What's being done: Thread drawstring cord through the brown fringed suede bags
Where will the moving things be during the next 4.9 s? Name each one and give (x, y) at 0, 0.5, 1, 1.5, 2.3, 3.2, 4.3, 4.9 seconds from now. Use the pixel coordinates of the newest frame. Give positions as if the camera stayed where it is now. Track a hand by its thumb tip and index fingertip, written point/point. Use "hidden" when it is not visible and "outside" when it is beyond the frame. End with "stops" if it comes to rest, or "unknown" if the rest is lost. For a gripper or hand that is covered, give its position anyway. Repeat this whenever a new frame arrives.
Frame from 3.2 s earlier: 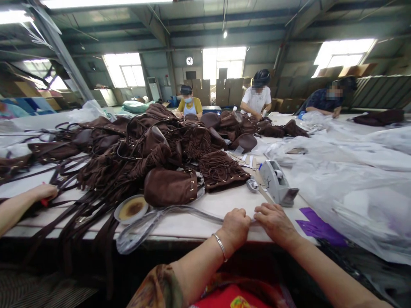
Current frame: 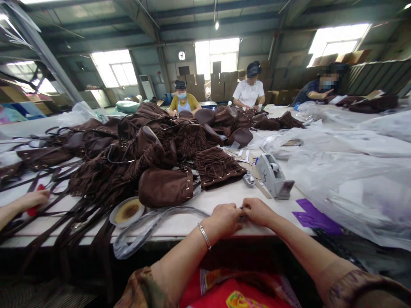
plastic-wrapped bag strap: (175, 210) (174, 213) (172, 222) (174, 228) (177, 236) (152, 236) (160, 236) (166, 238)
left hand: (242, 226)/(242, 217) (239, 217)/(238, 217) (234, 217)/(236, 217) (231, 215)/(231, 216) (239, 216)/(240, 215) (236, 220)/(234, 217) (237, 217)/(237, 217) (237, 219)/(240, 215)
right hand: (245, 209)/(244, 213) (243, 208)/(244, 213) (239, 207)/(244, 212) (237, 206)/(239, 208) (242, 205)/(246, 210) (241, 207)/(244, 211) (243, 205)/(244, 208) (244, 203)/(245, 206)

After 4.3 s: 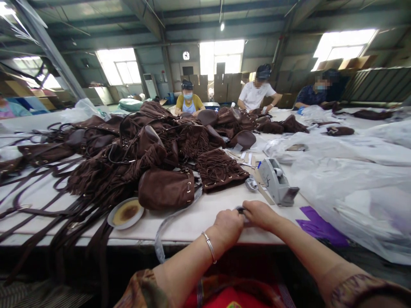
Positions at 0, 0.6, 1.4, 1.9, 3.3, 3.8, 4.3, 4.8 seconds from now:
plastic-wrapped bag strap: (159, 240) (165, 242) (215, 229) (178, 236) (179, 245) (187, 245) (192, 240) (238, 223)
left hand: (239, 223)/(239, 223) (239, 225)/(242, 222) (196, 231)/(192, 221) (249, 232)/(247, 223) (232, 232)/(231, 230) (236, 228)/(237, 227) (237, 230)/(238, 227) (236, 235)/(236, 232)
right hand: (246, 211)/(246, 213) (247, 209)/(248, 212) (262, 205)/(261, 207) (251, 214)/(253, 215) (237, 218)/(240, 221) (239, 213)/(241, 216) (238, 214)/(244, 216) (238, 215)/(236, 213)

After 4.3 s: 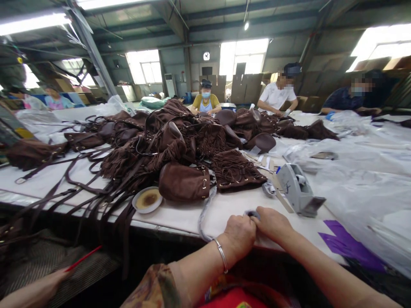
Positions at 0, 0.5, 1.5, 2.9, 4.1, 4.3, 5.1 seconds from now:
plastic-wrapped bag strap: (205, 233) (253, 223) (252, 215) (263, 222) (250, 216) stops
left hand: (252, 230)/(253, 228) (251, 235)/(251, 232) (260, 230)/(261, 229) (262, 231)/(260, 226) (247, 225)/(244, 225) stops
right hand: (253, 215)/(259, 218) (253, 216)/(251, 214) (262, 214)/(263, 215) (261, 213)/(259, 210) (280, 199)/(282, 201) (280, 198)/(281, 201) (289, 207)/(286, 208)

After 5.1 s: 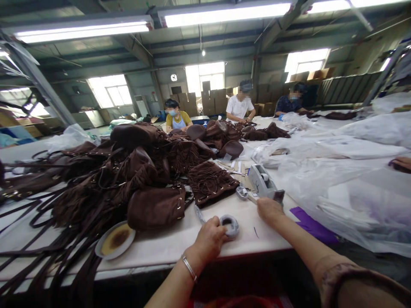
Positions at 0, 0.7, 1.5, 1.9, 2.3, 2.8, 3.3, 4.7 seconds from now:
plastic-wrapped bag strap: (229, 226) (228, 225) (229, 226) (228, 225) (226, 222) (210, 208) (217, 216) (219, 219)
small cardboard strip: (252, 198) (255, 206) (259, 215) (254, 215) (253, 216) (222, 215) (216, 214) (225, 228)
left hand: (225, 237)/(224, 238) (226, 237)/(225, 239) (226, 237)/(226, 239) (226, 236)/(225, 239) (223, 232)/(224, 236) (207, 210)/(210, 216) (215, 220)/(216, 228) (218, 224)/(212, 231)

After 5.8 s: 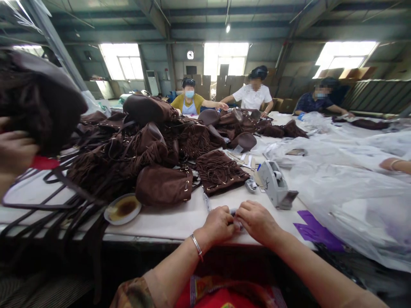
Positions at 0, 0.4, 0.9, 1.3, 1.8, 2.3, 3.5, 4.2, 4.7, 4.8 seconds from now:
plastic-wrapped bag strap: (235, 217) (234, 216) (238, 216) (235, 214) (235, 214) (237, 215) (240, 214) (240, 214) (235, 205) (234, 204)
left hand: (237, 226)/(234, 229) (238, 227)/(234, 229) (241, 224)/(238, 229) (238, 226)/(234, 229) (235, 225)/(232, 226) (234, 224)/(233, 226) (240, 224)/(236, 226) (240, 224)/(235, 226) (236, 213)/(234, 216) (235, 212)/(233, 216)
right hand: (238, 216)/(240, 222) (239, 223)/(241, 230) (237, 221)/(234, 216) (238, 222)/(239, 225) (241, 223)/(241, 228) (242, 230)/(238, 224) unknown

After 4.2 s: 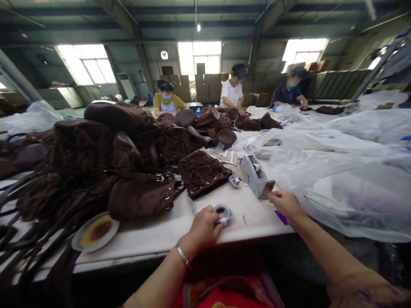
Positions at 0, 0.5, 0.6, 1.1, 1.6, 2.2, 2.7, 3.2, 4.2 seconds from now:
plastic-wrapped bag strap: (222, 214) (216, 206) (215, 205) (214, 205) (215, 206) (211, 205) (212, 208) (204, 204) (180, 226)
brown fringed suede bag: (203, 173) (203, 173) (203, 173) (203, 173) (203, 173) (203, 173) (203, 173) (203, 173) (212, 186)
left hand: (224, 224)/(220, 226) (219, 213)/(218, 216) (218, 213)/(217, 217) (217, 215)/(217, 219) (216, 216)/(217, 220) (214, 212)/(213, 221) (209, 216)/(209, 226) (207, 215)/(202, 216) (220, 215)/(221, 213)
right hand: (265, 196)/(267, 198) (220, 212)/(224, 222) (218, 211)/(223, 220) (218, 211)/(225, 222) (217, 215)/(225, 223) (215, 214)/(219, 221) (214, 216)/(214, 221) (239, 209)/(236, 211) (223, 201)/(220, 210)

